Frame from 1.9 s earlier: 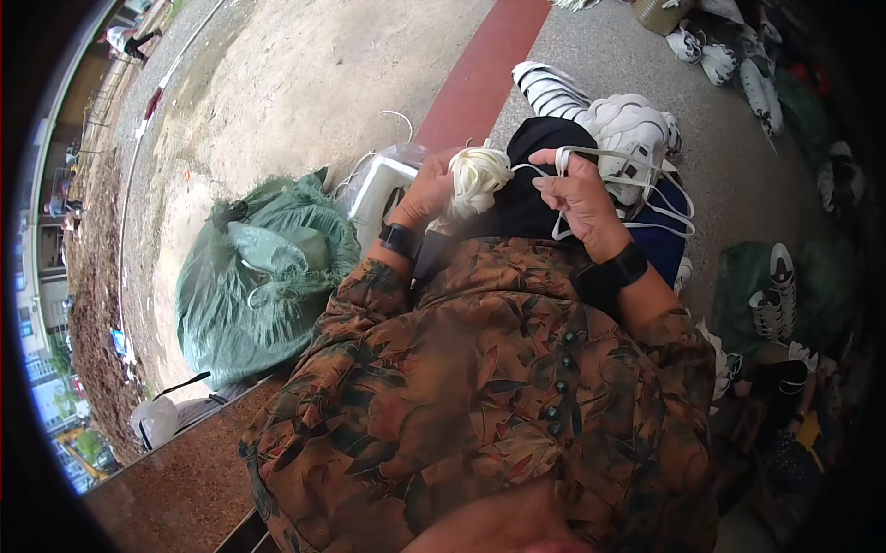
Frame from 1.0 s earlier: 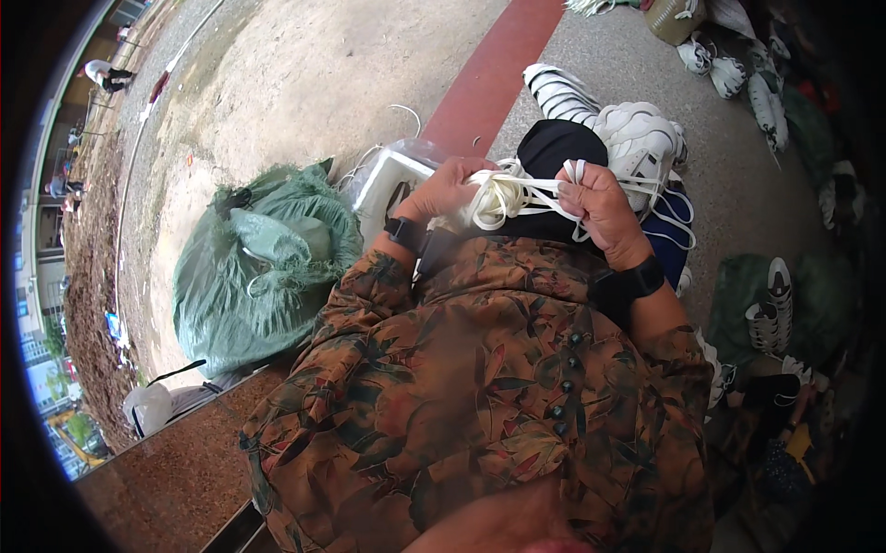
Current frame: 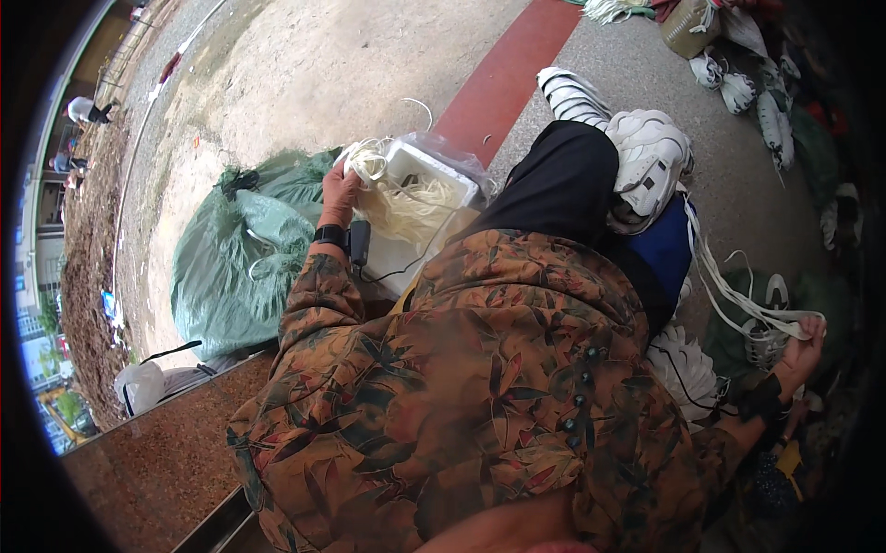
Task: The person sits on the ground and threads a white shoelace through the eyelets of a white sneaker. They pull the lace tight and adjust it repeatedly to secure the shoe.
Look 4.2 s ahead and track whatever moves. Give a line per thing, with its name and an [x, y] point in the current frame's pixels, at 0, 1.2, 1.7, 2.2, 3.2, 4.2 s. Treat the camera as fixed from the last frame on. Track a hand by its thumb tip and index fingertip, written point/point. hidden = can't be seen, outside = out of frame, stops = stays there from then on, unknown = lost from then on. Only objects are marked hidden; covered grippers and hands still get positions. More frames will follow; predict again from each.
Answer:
large bundle of cream shoelaces: [390, 194] [475, 214] stops
small bunch of white shoelaces: [741, 301] [731, 169] [700, 151] [676, 156] [668, 203] [567, 242]
left hand: [359, 168]/[360, 160] [671, 96]/[672, 91] [603, 52]/[606, 57] outside/[538, 1] [453, 67]/[467, 63] [455, 150]/[472, 134]
right hand: [822, 325]/[816, 332] [791, 260]/[783, 259] [754, 237]/[749, 223] [728, 250]/[721, 241] [754, 307]/[749, 316] [702, 316]/[700, 308]

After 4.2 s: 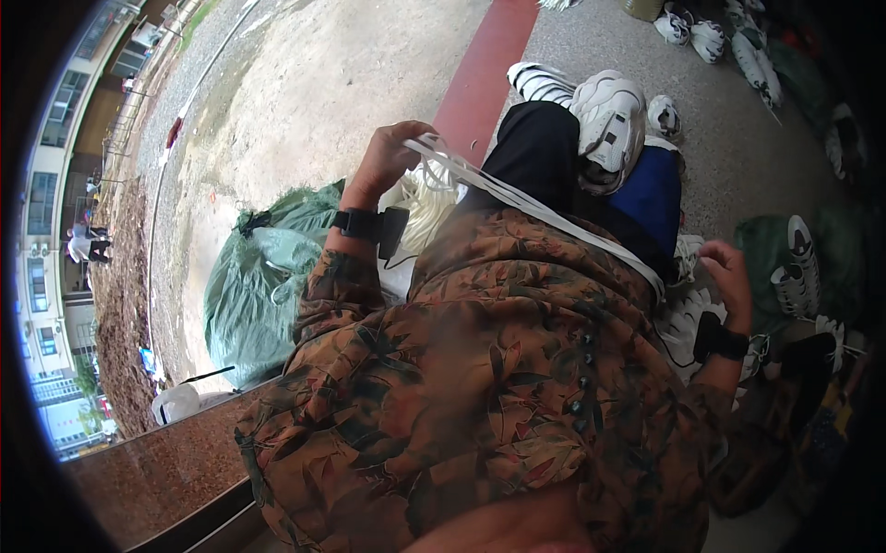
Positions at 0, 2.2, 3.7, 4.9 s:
large bundle of cream shoelaces: [428, 205] [450, 176] [433, 187] [433, 187]
small bunch of white shoelaces: [540, 212] [586, 232] stops
single white shoelace: hidden hidden [570, 104] [578, 158]
left hand: [423, 151]/[434, 134] [452, 165]/[436, 161] [510, 121]/[499, 84] [572, 89]/[587, 99]
right hand: [705, 263]/[702, 255] [652, 207]/[650, 211] [650, 75]/[652, 78] [587, 125]/[578, 123]

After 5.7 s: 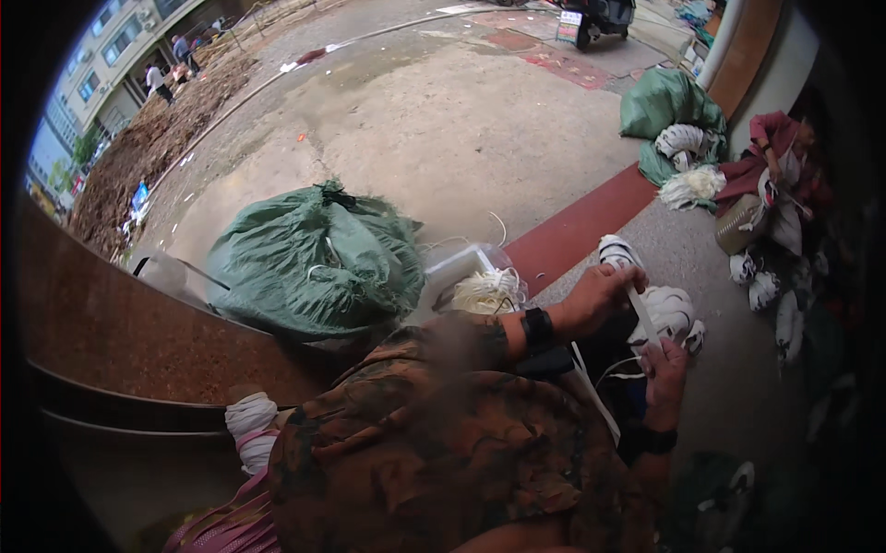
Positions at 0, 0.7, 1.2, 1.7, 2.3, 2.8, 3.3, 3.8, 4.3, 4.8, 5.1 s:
single white shoelace: [642, 315] [643, 315] [640, 321] [642, 326] [622, 305] [603, 301] [597, 295] [595, 294] [592, 289] [603, 286] [603, 287]
white sneaker: [664, 318] [664, 318] [664, 318] [664, 318] [664, 318] [664, 325] [659, 326] [656, 326] [651, 330] stops
left hand: [636, 273]/[642, 289] [608, 253]/[612, 264] [627, 325]/[612, 323] [660, 319]/[660, 337] [660, 358]/[661, 352] [654, 332]/[645, 337] [651, 323]/[646, 329] [649, 318]/[644, 321] [644, 320]/[640, 313] stops
right hand: [649, 346]/[645, 351] [670, 363]/[661, 378] [666, 348]/[660, 362] [654, 362]/[645, 373] [643, 355]/[638, 359] [653, 344]/[658, 348] [654, 330]/[660, 335] [650, 331]/[655, 334] [656, 329]/[655, 331] [655, 335]/[665, 337] [656, 333]/[667, 334]

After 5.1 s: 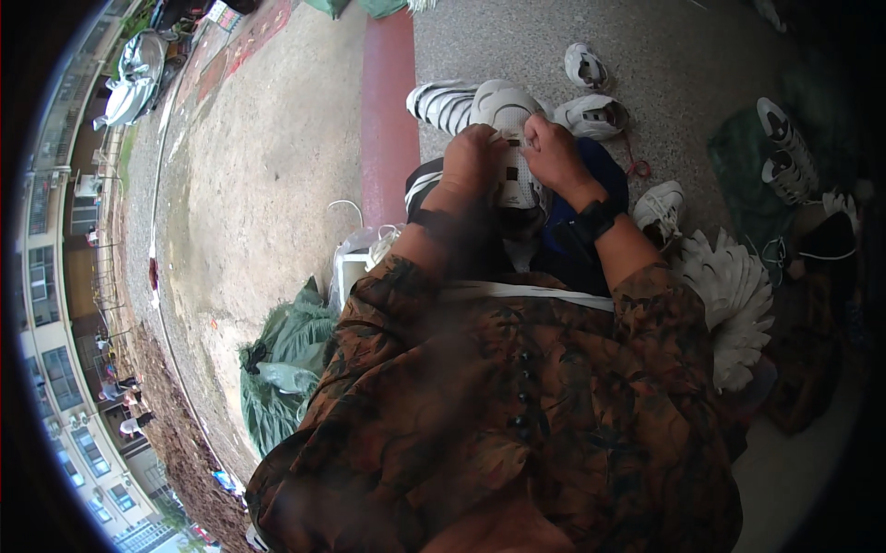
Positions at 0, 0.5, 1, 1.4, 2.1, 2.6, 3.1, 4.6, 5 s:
single white shoelace: [424, 182] [427, 180] [424, 181] [512, 144] [511, 145] [515, 145] [508, 142] [507, 136] [494, 149]
left hand: [498, 150]/[495, 147] [503, 153]/[501, 151] [510, 140]/[502, 135] [499, 139]/[498, 139] [500, 133]/[498, 133] [269, 184]/[291, 186] [255, 257]/[263, 258] [357, 303]/[357, 305] [450, 202]/[458, 199]
right hand: [524, 145]/[533, 134] [528, 148]/[532, 137] [531, 138]/[534, 134] [532, 143]/[537, 136] [538, 140]/[535, 141] [821, 208]/[823, 202] [722, 177]/[725, 184] [534, 125]/[537, 125] [530, 149]/[533, 142]

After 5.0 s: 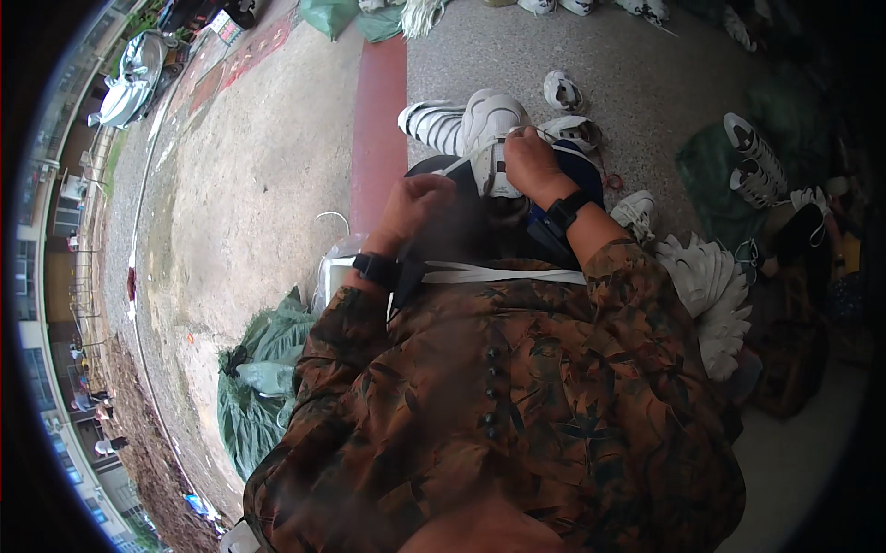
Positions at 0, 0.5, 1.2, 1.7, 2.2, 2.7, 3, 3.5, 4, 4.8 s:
single white shoelace: [482, 149] [442, 170] [455, 164] [452, 167] [437, 176] [453, 174] [454, 171] [458, 167] [461, 164] [487, 148]
white sneaker: [498, 149] [499, 143] [498, 136] [500, 131] [496, 133] [495, 134] [494, 131] [492, 136] stops
left hand: [443, 194]/[450, 192] [503, 163]/[503, 158] [515, 156]/[513, 157] [515, 155]/[513, 154] [507, 153]/[502, 150] [518, 157]/[514, 155] [519, 152]/[521, 146] [483, 199]/[477, 199] [423, 174]/[430, 180] [481, 149]/[480, 152]
right hand: [512, 151]/[515, 146] [521, 149]/[521, 150] [523, 148]/[518, 145] [522, 146]/[515, 142] [514, 148]/[514, 148] [527, 149]/[518, 147] [527, 148]/[520, 146] [511, 155]/[506, 152] [500, 162]/[496, 150] [499, 164]/[496, 144]

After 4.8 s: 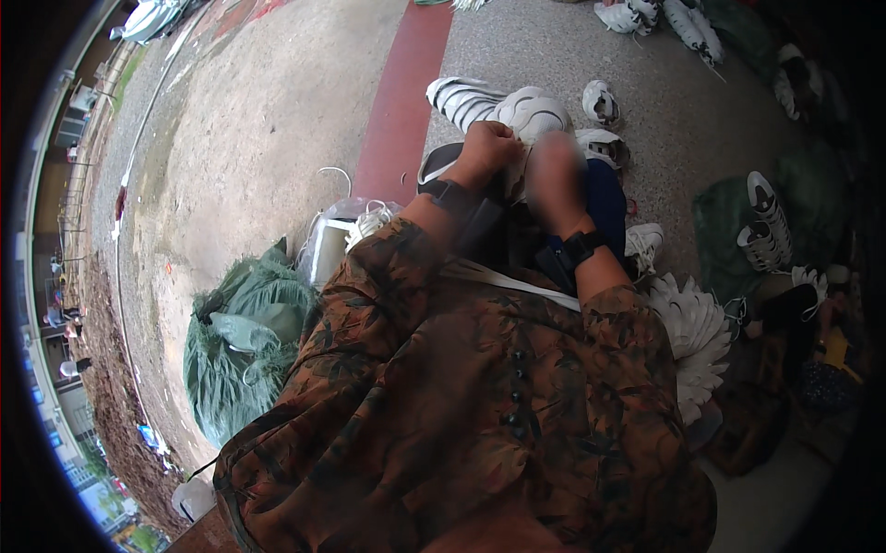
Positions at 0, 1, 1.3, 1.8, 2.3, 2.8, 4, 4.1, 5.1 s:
single white shoelace: [523, 147] [449, 163] [518, 139] [570, 148] [558, 154] [527, 164] [538, 154] [538, 154] [509, 137]
white sneaker: [532, 138] [530, 137] [532, 137] [535, 154] [541, 155] [536, 141] [542, 142] [542, 142] [533, 143]
left hand: [518, 146]/[515, 149] [521, 158]/[513, 155] [516, 152]/[514, 150] [523, 186]/[518, 176] [521, 155]/[517, 154] [526, 154]/[531, 157] [525, 177]/[526, 173] [524, 179]/[524, 176] [464, 107]/[462, 109]
right hand: [532, 166]/[534, 146] [533, 157]/[531, 149] [528, 150]/[527, 150] [655, 156]/[653, 161] [592, 149]/[588, 144] [534, 156]/[534, 158] [536, 181]/[538, 181] [534, 182]/[536, 181] [548, 168]/[548, 172]

